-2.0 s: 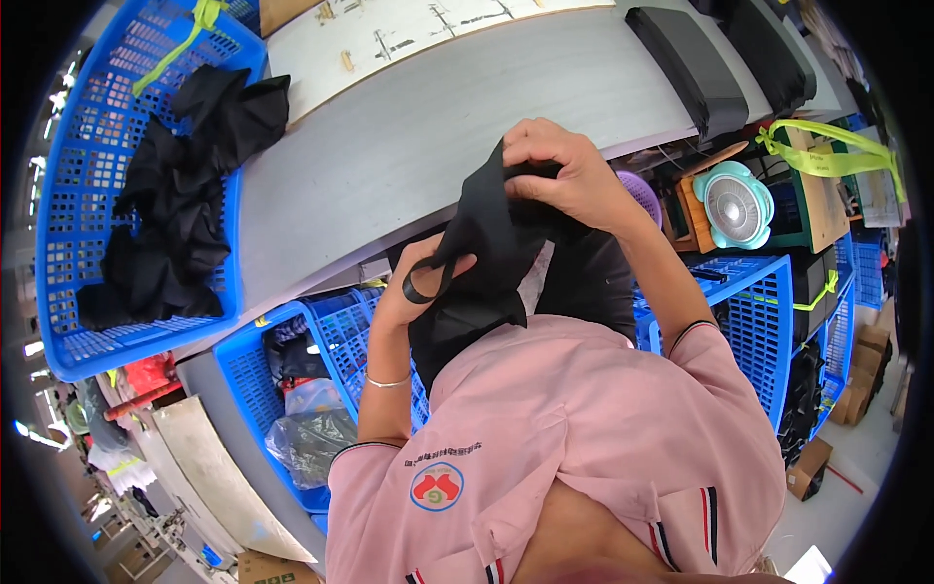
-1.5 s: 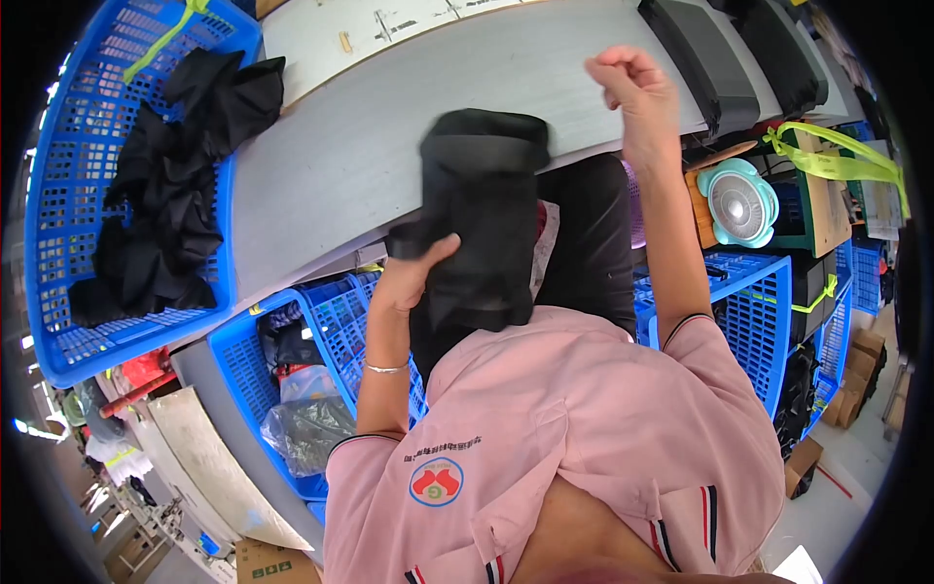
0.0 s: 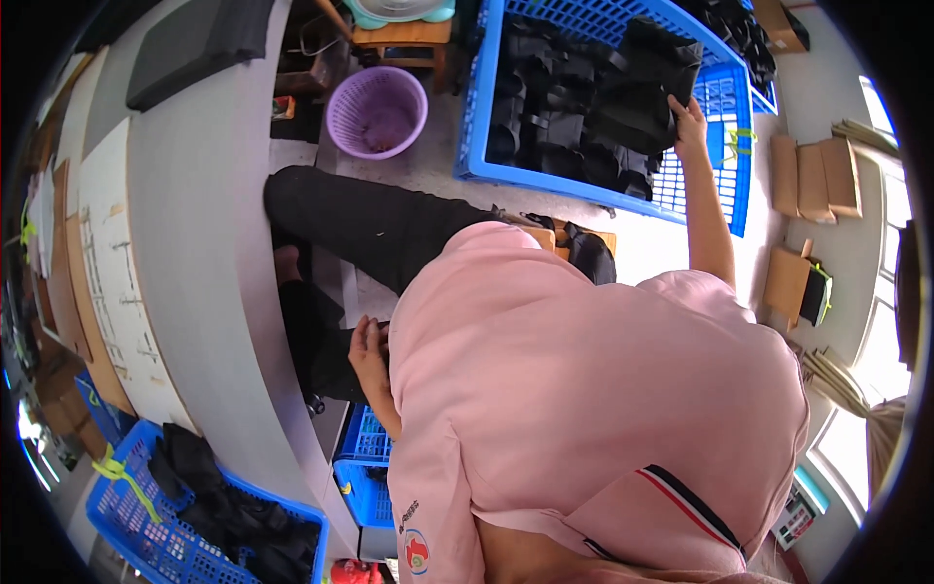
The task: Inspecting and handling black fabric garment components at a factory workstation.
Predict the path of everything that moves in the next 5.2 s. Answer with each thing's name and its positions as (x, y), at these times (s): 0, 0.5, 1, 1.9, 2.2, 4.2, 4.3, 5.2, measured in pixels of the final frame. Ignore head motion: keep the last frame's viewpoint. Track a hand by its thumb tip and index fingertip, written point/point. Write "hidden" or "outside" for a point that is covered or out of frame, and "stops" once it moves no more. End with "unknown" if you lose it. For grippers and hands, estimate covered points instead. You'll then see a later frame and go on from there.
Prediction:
black fabric pouch with strap: (647, 88) (635, 115) hidden hidden hidden hidden hidden hidden
black fabric pouch with strap: (187, 454) (187, 454) (187, 454) (189, 413) (227, 354) (236, 396) (237, 398) (322, 341)
left hand: (377, 326)/(369, 316) (362, 327)/(359, 317) (320, 342)/(316, 332) (194, 415)/(189, 414) (257, 353)/(244, 352) (208, 434)/(210, 426) (208, 428)/(210, 420) (279, 366)/(278, 338)
right hand: (668, 96)/(670, 89) (642, 140)/(648, 132) (295, 185)/(275, 176) (239, 321)/(224, 328) (243, 326)/(233, 324) (295, 327)/(275, 308) (287, 316)/(260, 287) (251, 349)/(246, 344)

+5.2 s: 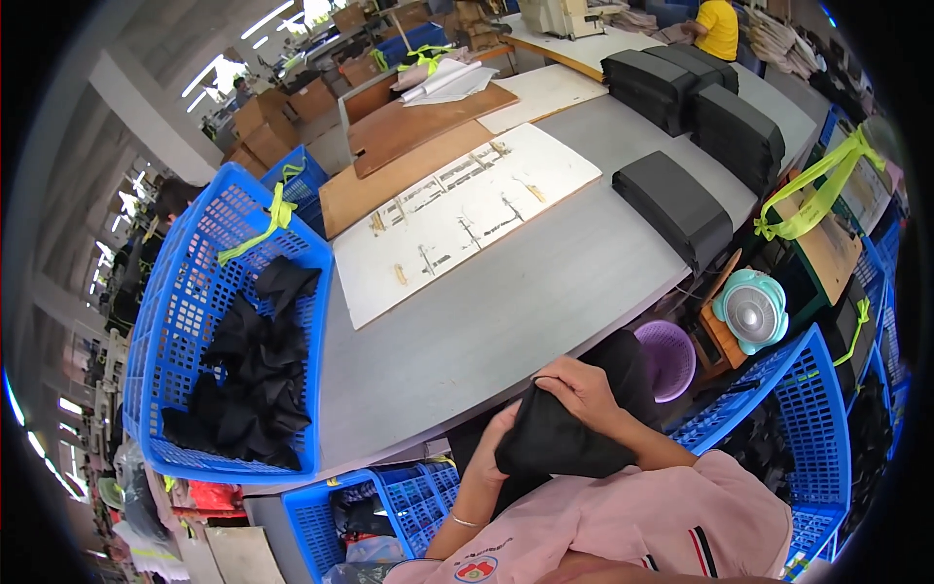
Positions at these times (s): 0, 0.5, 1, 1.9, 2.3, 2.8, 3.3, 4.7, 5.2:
black fabric pouch with strap: (558, 438) (574, 417) (467, 407) (505, 421) (502, 428) (479, 338) (484, 316) (477, 322) (480, 310)
right hand: (539, 388)/(539, 381) (511, 437)/(509, 434) (534, 435)/(529, 438) (555, 317)/(541, 315) (533, 386)/(523, 367) (536, 291)/(539, 288) (488, 359)/(490, 346) (521, 335)/(514, 329) (515, 355)/(518, 326)

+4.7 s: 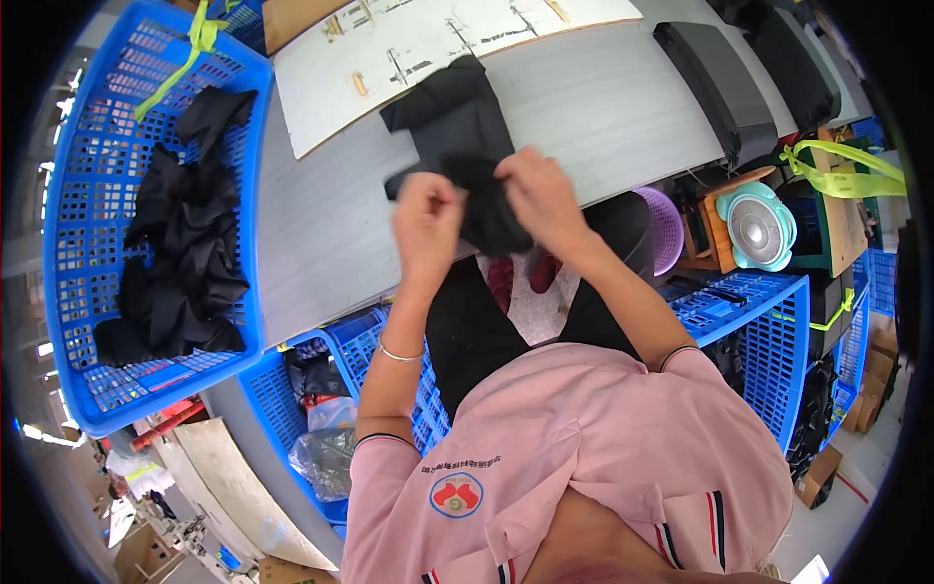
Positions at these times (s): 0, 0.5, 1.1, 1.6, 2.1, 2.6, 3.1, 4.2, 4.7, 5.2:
black fabric pouch with strap: (464, 149) (469, 133) (477, 145) (484, 138) (494, 145) (494, 145) (494, 145) (524, 154) (552, 148) (564, 161)
flat black stiffener panel: (719, 88) (719, 88) (719, 88) (722, 78) (709, 86) (625, 262) (595, 260) hidden (562, 253) (584, 268)
left hand: (448, 199)/(438, 199) (473, 194)/(445, 185) (468, 172)/(464, 151) (477, 162)/(460, 144) (541, 242)/(542, 206) (597, 246)/(639, 262) (612, 268)/(612, 239) (565, 253)/(585, 244) (542, 290)/(533, 238) (544, 257)/(557, 204)
right hand: (521, 174)/(514, 165) (509, 198)/(515, 161) (533, 194)/(549, 152) (714, 103)/(730, 93) (701, 140)/(704, 139) (632, 300)/(629, 297) (634, 311)/(641, 292) (564, 260)/(565, 249) (580, 182)/(569, 163) (595, 193)/(573, 175)

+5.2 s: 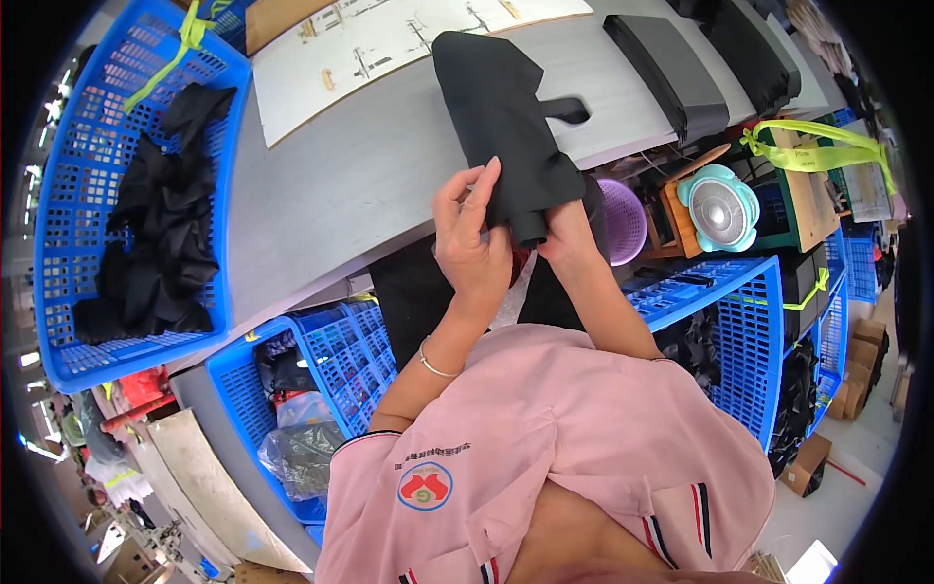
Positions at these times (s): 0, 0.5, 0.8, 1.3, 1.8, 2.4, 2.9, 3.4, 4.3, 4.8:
black fabric pouch with strap: (504, 131) (505, 145) (500, 146) (505, 128) (484, 120) (479, 134) (471, 146) (460, 169) (609, 237) (690, 448)
left hand: (488, 221)/(493, 164) (503, 226)/(506, 179) (502, 229)/(503, 181) (456, 230)/(449, 190) (479, 229)/(480, 208) (453, 228)/(417, 214) (427, 207)/(439, 182) (470, 135)/(464, 96) (407, 127)/(392, 105) (409, 124)/(386, 104)
right hand: (535, 160)/(516, 148) (540, 165)/(517, 155) (538, 163)/(512, 156) (497, 186)/(502, 156) (475, 212)/(463, 184) (460, 210)/(461, 194) (468, 229)/(470, 207) (464, 253)/(461, 230) (630, 286)/(630, 277) (664, 466)/(659, 472)

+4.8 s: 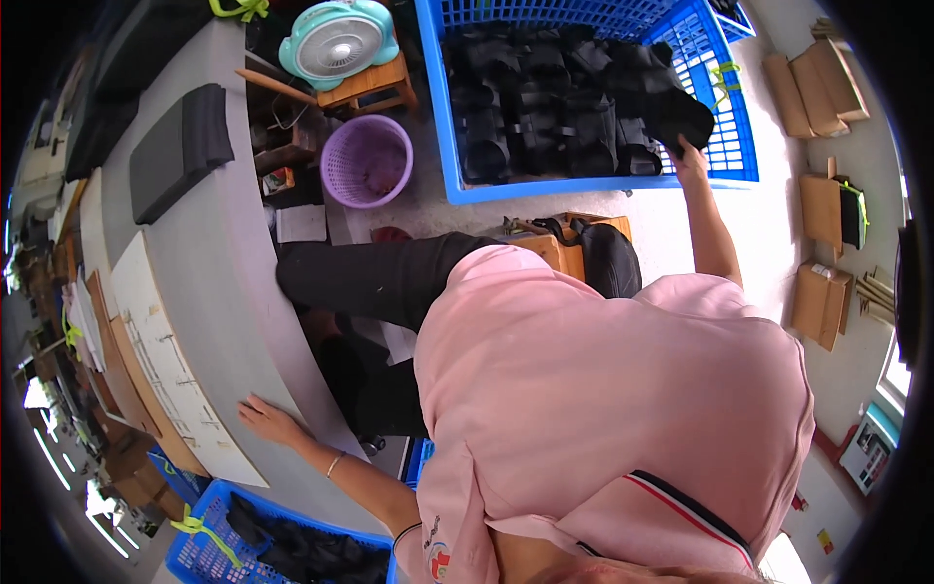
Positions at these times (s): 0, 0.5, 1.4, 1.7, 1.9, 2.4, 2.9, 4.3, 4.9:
black fabric pouch with strap: (245, 518) (245, 518) (247, 517) (231, 498) (240, 461) (303, 441) (302, 394) (318, 434) (327, 397)
left hand: (250, 397)/(239, 404) (264, 380)/(248, 392) (252, 503)/(247, 509) (241, 498)/(229, 501) (259, 455)/(235, 455) (302, 389)/(293, 387) (349, 345)/(347, 343) (270, 424)/(276, 423) (318, 459)/(300, 425)
right hand: (677, 134)/(684, 139) (450, 132)/(434, 107) (265, 349)/(255, 352) (263, 363)/(252, 370) (281, 417)/(270, 425) (325, 392)/(325, 395) (257, 359)/(257, 384) (279, 400)/(288, 393) (351, 434)/(361, 429)

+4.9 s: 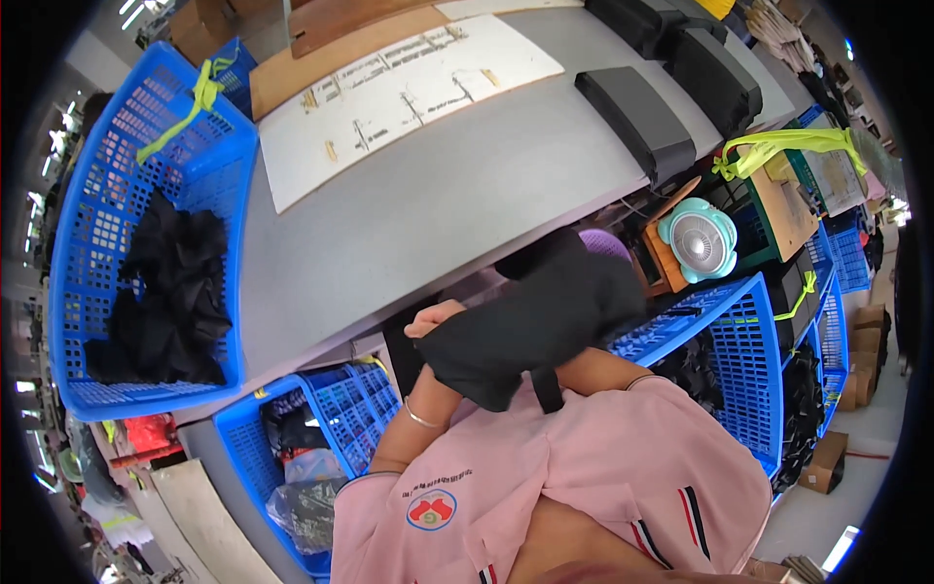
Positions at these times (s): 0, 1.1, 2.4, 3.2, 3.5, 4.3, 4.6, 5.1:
black fabric pouch with strap: (528, 324) (445, 351) (446, 315) (424, 304) (404, 248) (452, 193) (464, 201) (460, 204)
left hand: (455, 322)/(510, 304) (467, 328)/(454, 291) (462, 323)/(456, 301) (410, 318)/(418, 302) (381, 287)/(391, 270) (409, 215)/(422, 205) (408, 218)/(435, 206) (440, 239)/(436, 215)
right hand: (414, 328)/(418, 338) (478, 284)/(473, 274) (501, 296)/(492, 283) (492, 271)/(490, 260) (496, 229)/(497, 227) (491, 196)/(466, 204) (506, 201)/(475, 201) (492, 221)/(484, 212)

